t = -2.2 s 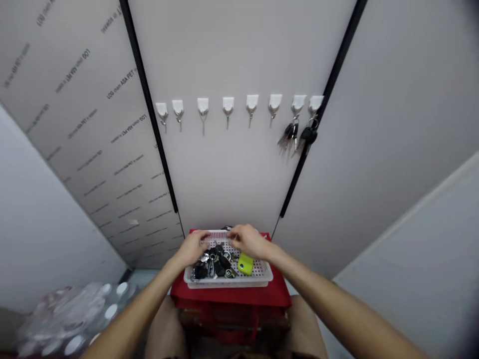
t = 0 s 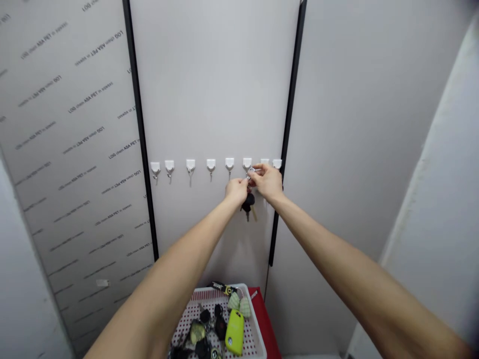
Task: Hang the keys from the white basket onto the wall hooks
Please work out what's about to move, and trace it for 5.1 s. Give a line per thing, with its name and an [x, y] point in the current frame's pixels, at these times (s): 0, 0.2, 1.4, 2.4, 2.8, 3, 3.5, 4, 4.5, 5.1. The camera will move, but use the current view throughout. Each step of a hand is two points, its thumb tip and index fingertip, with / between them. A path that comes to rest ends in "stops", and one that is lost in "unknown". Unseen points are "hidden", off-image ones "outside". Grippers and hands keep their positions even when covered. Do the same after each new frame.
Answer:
lanyard keychain with neon green fob: [235, 324] [235, 324] [231, 320] [222, 317] [232, 234] [234, 228] [234, 233] [232, 233] [222, 234] [222, 234]
left hand: [247, 178]/[251, 187] [247, 181]/[250, 188] [191, 337]/[196, 333] [230, 283]/[235, 274] [234, 205]/[237, 203] [235, 199]/[238, 201] [237, 205]/[241, 208] [235, 211]/[239, 212] [199, 289]/[202, 278] [203, 322]/[207, 329]
right hand: [249, 174]/[249, 171] [248, 175]/[247, 172] [228, 294]/[228, 284] [222, 251]/[217, 256] [228, 178]/[231, 184] [228, 175]/[232, 179] [228, 180]/[233, 185] [226, 180]/[231, 184] [229, 271]/[225, 259] [219, 313]/[218, 320]

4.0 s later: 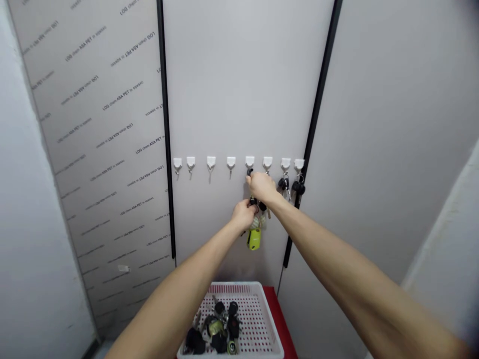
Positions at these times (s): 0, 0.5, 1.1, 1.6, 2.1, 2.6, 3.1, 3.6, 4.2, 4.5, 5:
lanyard keychain with neon green fob: [255, 230] [243, 231] stops
keys with rounded black fob: [234, 322] [234, 322] [236, 316] [237, 297] [224, 307] [224, 302] [233, 187] stops
key bunch with green-gold charm: [216, 325] [216, 325] [216, 325] [216, 325] [216, 325] [216, 325] [216, 325] [216, 325] [219, 323] [219, 324] [224, 311]
left hand: [255, 209]/[258, 211] [218, 283]/[219, 273] [221, 314]/[224, 321] [237, 304]/[238, 298] [224, 298]/[225, 301] [224, 291]/[227, 283] [234, 189]/[232, 185] [225, 206]/[221, 200] [211, 331]/[217, 319] [215, 331]/[219, 320] [222, 297]/[226, 303]
right hand: [246, 178]/[251, 183] [248, 268]/[243, 256] [237, 307]/[235, 314] [238, 290]/[230, 294] [234, 296]/[224, 290] [234, 291]/[232, 294] [236, 179]/[235, 176] [236, 185]/[232, 179] [226, 323]/[219, 317] [229, 315]/[228, 317] [223, 293]/[224, 293]

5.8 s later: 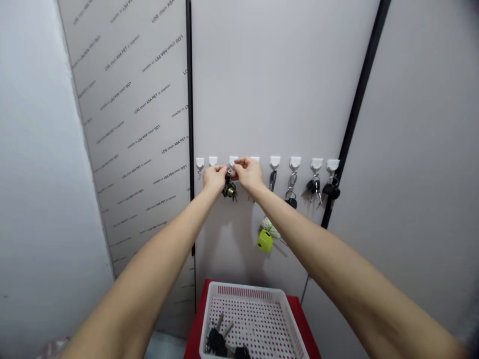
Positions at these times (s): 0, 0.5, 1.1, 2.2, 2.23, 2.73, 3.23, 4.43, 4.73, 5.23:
single small black-headed key: [242, 353] [242, 353] [240, 348] [230, 296] [229, 294] [203, 198] [211, 181] stops
black-headed keys on small silver clip: [217, 341] [217, 341] [217, 341] [217, 341] [217, 341] [217, 341] [217, 341] [215, 343] [214, 346] [232, 350]
left hand: [227, 169]/[230, 171] [225, 219]/[226, 214] [229, 348]/[235, 339] [227, 298]/[232, 296] [226, 297]/[232, 296] [199, 202]/[202, 195] [207, 190]/[213, 179] [202, 319]/[217, 306] [201, 320]/[216, 304] [200, 323]/[216, 306]
right hand: [235, 168]/[233, 164] [241, 210]/[237, 202] [245, 352]/[245, 350] [236, 296]/[232, 298] [235, 294]/[232, 301] [208, 193]/[208, 197] [213, 171]/[211, 173] [211, 334]/[208, 325] [210, 345]/[208, 336] [223, 338]/[216, 326]

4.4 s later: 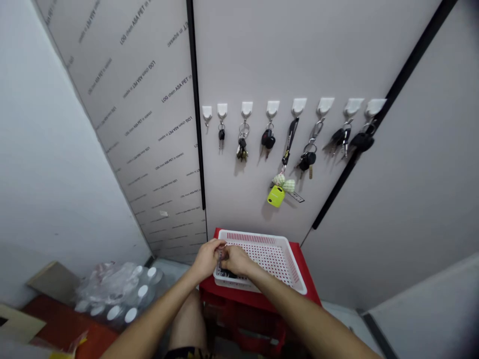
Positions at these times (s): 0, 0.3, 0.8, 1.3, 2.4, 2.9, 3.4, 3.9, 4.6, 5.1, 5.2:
key bunch with green-gold charm: [242, 148] [242, 148] [242, 148] [242, 148] [242, 148] [242, 148] [242, 148] [238, 142] [251, 113] [251, 219] [253, 234]
black-headed keys on small silver clip: [226, 269] [226, 271] [240, 274] [232, 233] [207, 152] [207, 152] [207, 152] [212, 147] [211, 107] [243, 238] [243, 255]
left hand: [215, 254]/[227, 245] [214, 254]/[226, 244] [214, 256]/[227, 245] [233, 220]/[234, 230] [202, 167]/[200, 159] [287, 171]/[262, 131] [274, 171]/[256, 143] [213, 143]/[209, 142] [214, 99]/[214, 99] [244, 239]/[251, 236] [242, 243]/[247, 240]
right hand: [223, 263]/[220, 258] [223, 270]/[220, 265] [233, 266]/[227, 259] [233, 210]/[232, 207] [226, 174]/[219, 167] [306, 174]/[328, 132] [286, 176]/[285, 149] [242, 137]/[243, 138] [252, 89]/[248, 87] [253, 221]/[246, 219] [254, 238]/[247, 235]

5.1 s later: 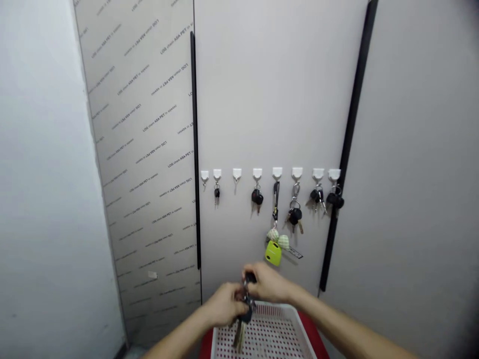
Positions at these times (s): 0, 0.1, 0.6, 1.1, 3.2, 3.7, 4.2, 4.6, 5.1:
bunch of keys with large black fob: [335, 199] [335, 199] [335, 199] [335, 199] [335, 199] [335, 199] [340, 177] hidden hidden
bunch of black-headed silver keys: [317, 197] [317, 197] [317, 197] [317, 197] [324, 182] hidden hidden hidden hidden
keys with rounded black fob: [257, 197] [257, 197] [256, 193] [254, 241] hidden hidden hidden hidden hidden
key bunch with green-gold charm: [250, 287] [254, 308] [259, 348] [259, 348] hidden hidden hidden hidden hidden
single small black-headed key: [217, 193] [217, 193] [218, 190] [243, 239] hidden hidden hidden hidden hidden
black-headed keys on small silver clip: [244, 313] [245, 340] hidden hidden hidden hidden hidden hidden hidden
left hand: [244, 315]/[252, 310] [243, 321]/[249, 316] [222, 195]/[222, 197] [245, 246]/[249, 250] unknown
right hand: [252, 289]/[244, 286] [256, 313]/[248, 307] [258, 195]/[259, 192] [257, 241]/[251, 245] [330, 192]/[320, 182] [330, 231]/[323, 226] [344, 186]/[339, 184] [293, 326]/[300, 338] [333, 222]/[326, 255]

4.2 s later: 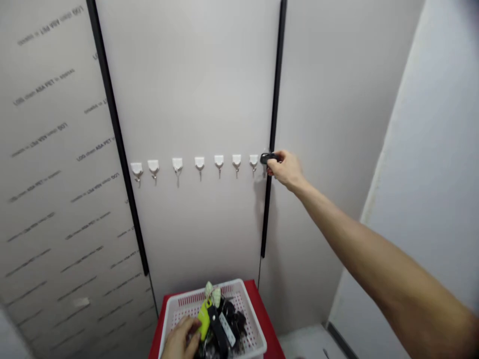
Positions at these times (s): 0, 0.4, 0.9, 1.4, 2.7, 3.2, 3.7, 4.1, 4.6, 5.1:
black and brass keys on large carabiner: hidden hidden hidden hidden hidden hidden [229, 293] [223, 293] [234, 288] [258, 250]
lanyard keychain with neon green fob: [207, 312] [207, 312] [207, 312] [207, 312] [200, 298] [208, 300] [199, 312] [199, 312] hidden hidden
right hand: [268, 168]/[266, 166] [234, 298]/[239, 305] [259, 200]/[253, 231] [254, 209]/[252, 242] [231, 305]/[225, 290] [238, 297]/[230, 284] [233, 287]/[233, 283] [234, 289]/[235, 285] [235, 273]/[236, 268] [255, 231]/[253, 226]

